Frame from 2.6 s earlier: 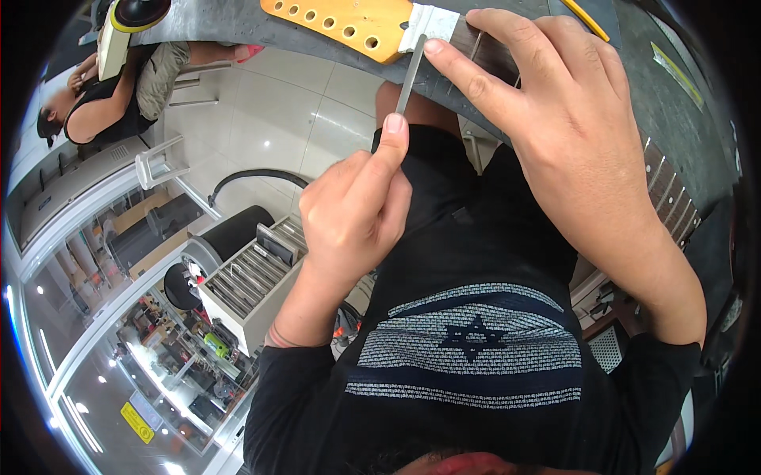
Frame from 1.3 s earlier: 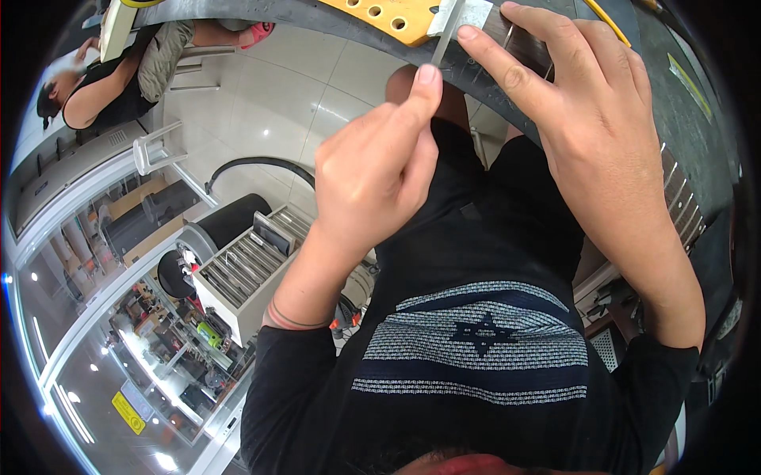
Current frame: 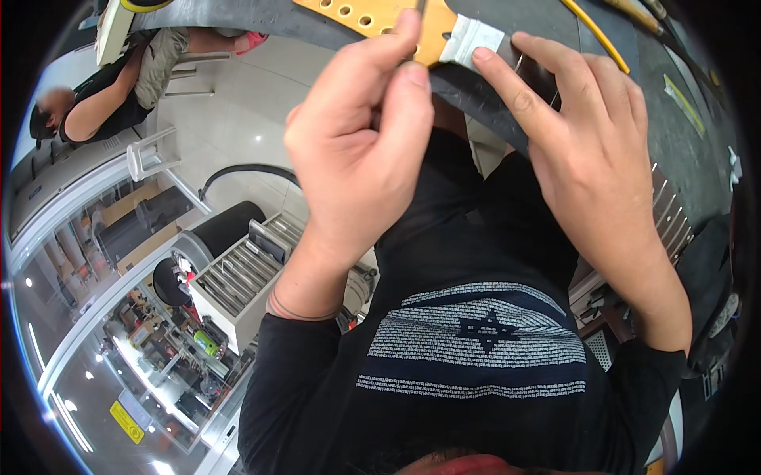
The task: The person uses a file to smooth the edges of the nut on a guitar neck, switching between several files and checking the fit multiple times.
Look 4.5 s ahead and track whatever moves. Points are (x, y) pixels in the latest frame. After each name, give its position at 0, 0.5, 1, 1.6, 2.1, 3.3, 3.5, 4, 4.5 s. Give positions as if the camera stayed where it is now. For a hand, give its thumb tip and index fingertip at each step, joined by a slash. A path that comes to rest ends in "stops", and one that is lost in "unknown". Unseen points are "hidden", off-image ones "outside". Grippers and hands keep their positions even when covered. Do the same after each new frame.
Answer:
Squier guitar neck: (478, 44) (486, 67) (492, 77) (494, 63) (491, 51) (469, 53) (468, 50) (471, 47) (494, 23)
small file with yellow-black handle: (419, 14) (350, 1) (360, 1) (462, 44) (463, 105) outside outside outside outside
large file with wooden handle: (661, 33) (661, 33) (661, 33) (661, 33) (661, 33) (661, 33) (661, 33) (668, 47) outside
left hand: (418, 69)/(409, 15) (350, 36)/outside (354, 31)/outside (415, 113)/(429, 62) (419, 169)/(451, 119) outside outside (632, 31)/(637, 21) (466, 45)/outside
right hand: (551, 120)/(485, 55) (550, 135)/(502, 40) (552, 142)/(506, 43) (552, 130)/(506, 58) (559, 124)/(495, 65) (505, 99)/(489, 33) (507, 99)/(492, 33) (484, 93)/(504, 48) (502, 67)/(526, 32)

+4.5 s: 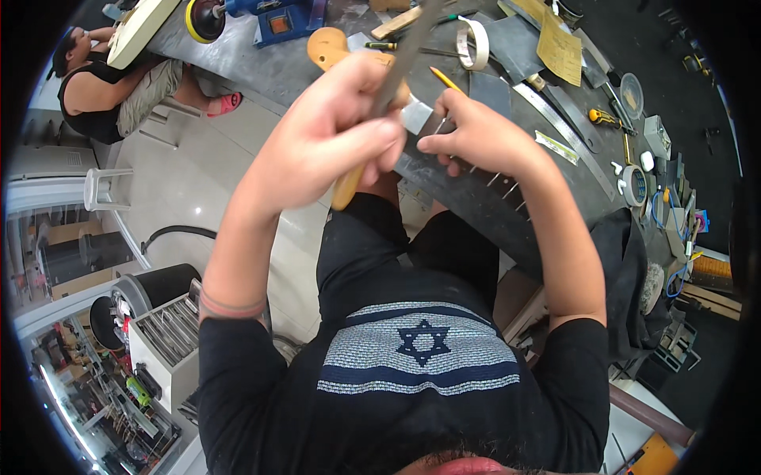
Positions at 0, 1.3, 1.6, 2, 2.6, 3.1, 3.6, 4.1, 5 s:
large file with wooden handle: (388, 93) (390, 162) (389, 144) (376, 163) (390, 153) (375, 149) (385, 166) (393, 135) (398, 136)
left hand: (398, 122)/(408, 98) (352, 235)/(365, 194) (358, 218)/(368, 172) (342, 231)/(351, 197) (352, 224)/(367, 184) (350, 218)/(357, 177) (348, 232)/(358, 197) (358, 207)/(369, 161) (364, 206)/(380, 161)
right hand: (419, 143)/(437, 121) (420, 122)/(435, 129) (413, 138)/(437, 141) (420, 112)/(432, 131) (416, 129)/(438, 132) (419, 116)/(436, 127) (420, 117)/(433, 131) (414, 132)/(437, 134) (413, 133)/(436, 133)

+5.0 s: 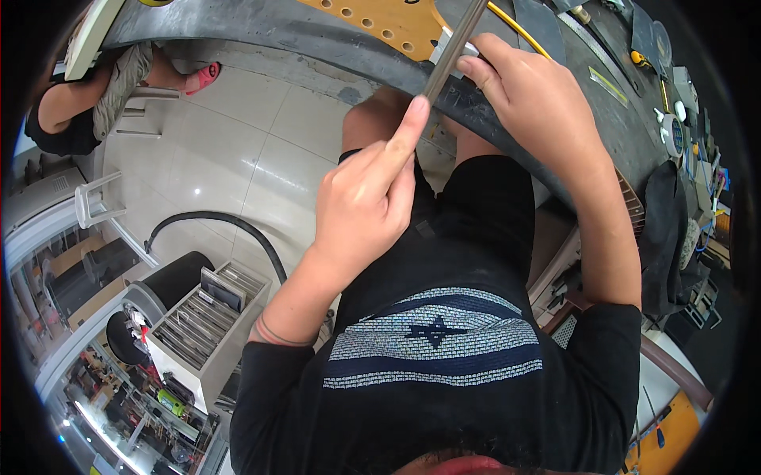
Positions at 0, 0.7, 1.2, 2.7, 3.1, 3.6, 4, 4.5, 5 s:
large file with wooden handle: (444, 64) (422, 108) (427, 53) (419, 108) (424, 104) (446, 64) (417, 83) (426, 101) (443, 68)
left hand: (401, 158)/(424, 97) (377, 193)/(393, 149) (393, 147)/(404, 86) (377, 190)/(389, 147) (384, 193)/(399, 146) (400, 153)/(425, 95) (381, 168)/(393, 121) (382, 186)/(399, 141) (399, 156)/(426, 99)
right hand: (461, 62)/(484, 63) (467, 41)/(474, 58) (464, 49)/(478, 56) (470, 35)/(474, 50) (470, 47)/(483, 57) (456, 74)/(485, 79) (469, 46)/(479, 54) (471, 44)/(478, 50) (455, 77)/(483, 77)

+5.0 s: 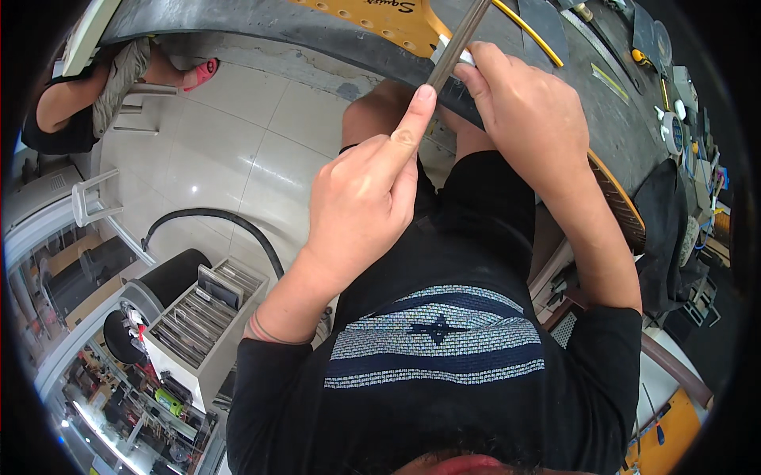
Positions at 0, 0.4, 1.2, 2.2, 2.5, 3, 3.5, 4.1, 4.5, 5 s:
Squier guitar neck: (457, 56) (458, 39) (460, 47) (466, 37) (463, 37) (460, 45) (456, 58) (467, 37) (462, 41) (458, 55)
large file with wooden handle: (447, 61) (414, 67) (428, 93) (415, 96) (421, 105) (431, 86) (445, 57) (423, 102) (429, 91) (447, 61)
left hand: (402, 149)/(430, 91) (385, 158)/(394, 102) (389, 186)/(406, 133) (376, 179)/(389, 133) (379, 189)/(393, 146) (386, 173)/(403, 125) (409, 139)/(427, 82) (382, 181)/(394, 140) (388, 173)/(404, 127) (407, 144)/(429, 88)
right hand: (458, 69)/(487, 70) (469, 39)/(484, 50) (467, 50)/(495, 63) (472, 26)/(483, 57) (472, 28)/(480, 51) (470, 47)/(488, 51) (454, 75)/(485, 74) (473, 27)/(482, 54) (472, 39)/(486, 52) (457, 71)/(486, 69)

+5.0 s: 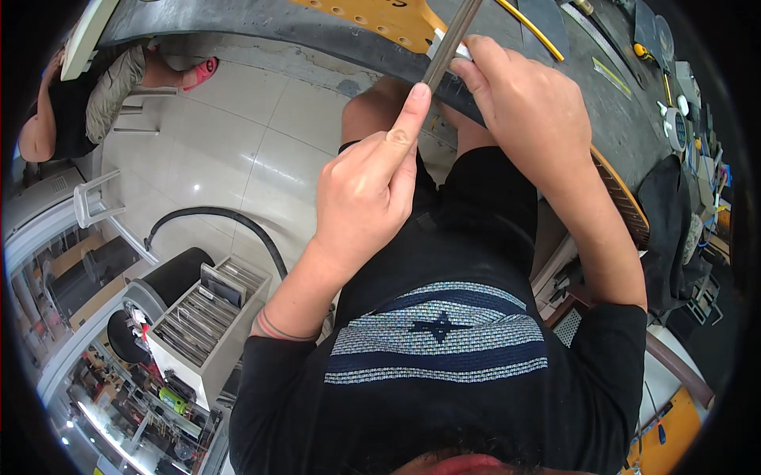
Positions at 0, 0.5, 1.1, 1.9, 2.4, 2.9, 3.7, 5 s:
Squier guitar neck: (454, 50) (462, 36) (460, 34) (454, 52) (461, 31) (458, 35) (448, 60) (455, 46)
large file with wooden handle: (442, 57) (422, 71) (425, 93) (442, 53) (424, 88) (430, 75) (451, 38) (438, 58)
left hand: (404, 141)/(424, 85) (387, 158)/(397, 107) (383, 180)/(397, 133) (404, 137)/(423, 79) (384, 177)/(397, 131) (387, 162)/(402, 115) (413, 118)/(436, 60) (398, 143)/(418, 88)
right hand: (454, 66)/(483, 64) (470, 32)/(482, 46) (469, 29)/(480, 41) (453, 70)/(485, 70) (465, 25)/(472, 43) (468, 32)/(481, 46) (450, 78)/(476, 68) (455, 58)/(487, 57)

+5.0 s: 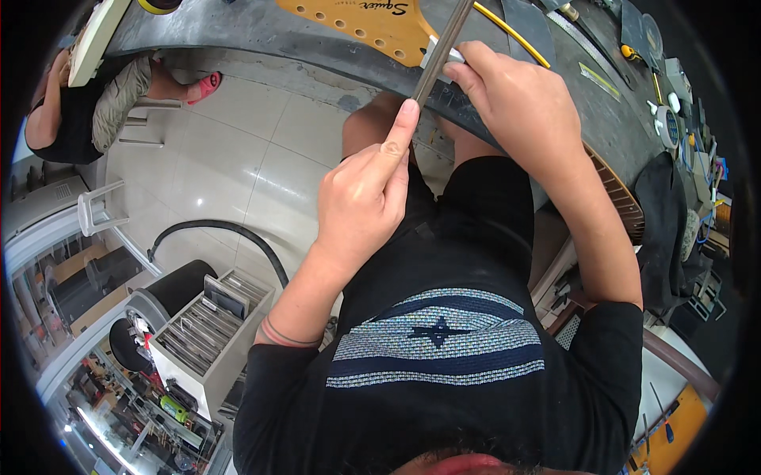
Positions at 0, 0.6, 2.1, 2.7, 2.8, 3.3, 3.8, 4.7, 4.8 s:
Squier guitar neck: (447, 59) (444, 59) (449, 52) (440, 73) (440, 72) (449, 55) (455, 61) (452, 91) (453, 92)
large file with wooden handle: (432, 71) (428, 59) (425, 87) (438, 64) (439, 60) (399, 58) (320, 25) outside outside
left hand: (397, 154)/(413, 101) (399, 143)/(412, 87) (389, 170)/(402, 121) (403, 144)/(424, 90) (405, 143)/(424, 86) (380, 157)/(374, 104) (329, 93)/(295, 42) (276, 45)/(233, 10) (277, 47)/(233, 11)
right hand: (447, 71)/(478, 69) (444, 71)/(474, 70) (456, 54)/(473, 60) (442, 93)/(469, 85) (443, 91)/(469, 84) (457, 63)/(481, 68) (466, 75)/(479, 66) (467, 125)/(474, 78) (466, 125)/(472, 77)

